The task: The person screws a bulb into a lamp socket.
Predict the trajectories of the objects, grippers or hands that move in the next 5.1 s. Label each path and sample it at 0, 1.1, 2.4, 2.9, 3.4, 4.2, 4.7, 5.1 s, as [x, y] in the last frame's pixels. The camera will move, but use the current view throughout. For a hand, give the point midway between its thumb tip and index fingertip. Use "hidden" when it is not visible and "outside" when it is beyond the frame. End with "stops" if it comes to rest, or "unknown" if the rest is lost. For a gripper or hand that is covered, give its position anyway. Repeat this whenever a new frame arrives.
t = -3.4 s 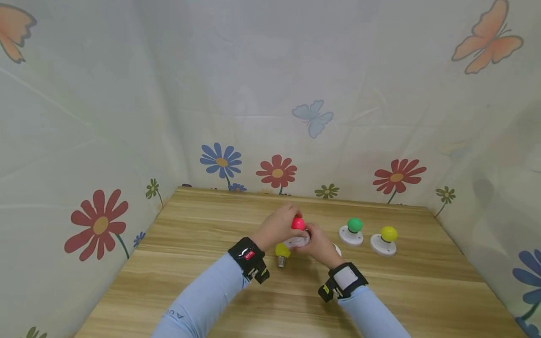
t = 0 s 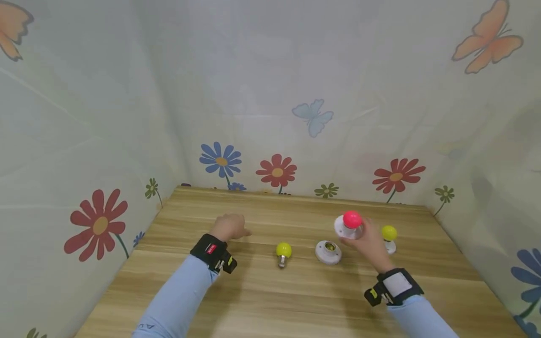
red light bulb: [353, 220] [378, 248] stops
white lamp socket: [347, 229] [374, 259] stops
white lamp socket: [328, 251] [328, 251] [326, 251] [326, 251] [325, 252] [325, 247] [306, 217] [301, 220]
left hand: [251, 230] [255, 233] [259, 242] [258, 246] [259, 244] [256, 242] [257, 246] [274, 238]
right hand: [347, 226] [368, 222] [323, 248] [323, 250] [324, 250] [320, 243] [303, 216] [298, 219]

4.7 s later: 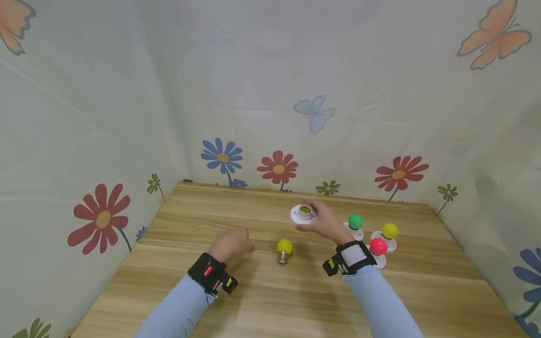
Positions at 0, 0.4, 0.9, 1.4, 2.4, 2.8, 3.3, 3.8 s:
yellow light bulb: [284, 249] [284, 249] [285, 243] [293, 198] [293, 213] stops
white lamp socket: [303, 214] [299, 218] [298, 219] [294, 222] [293, 228] stops
left hand: [257, 243] [274, 235] [288, 241] [300, 195] [301, 210] stops
right hand: [303, 213] [297, 217] [297, 217] [292, 219] [290, 225] stops

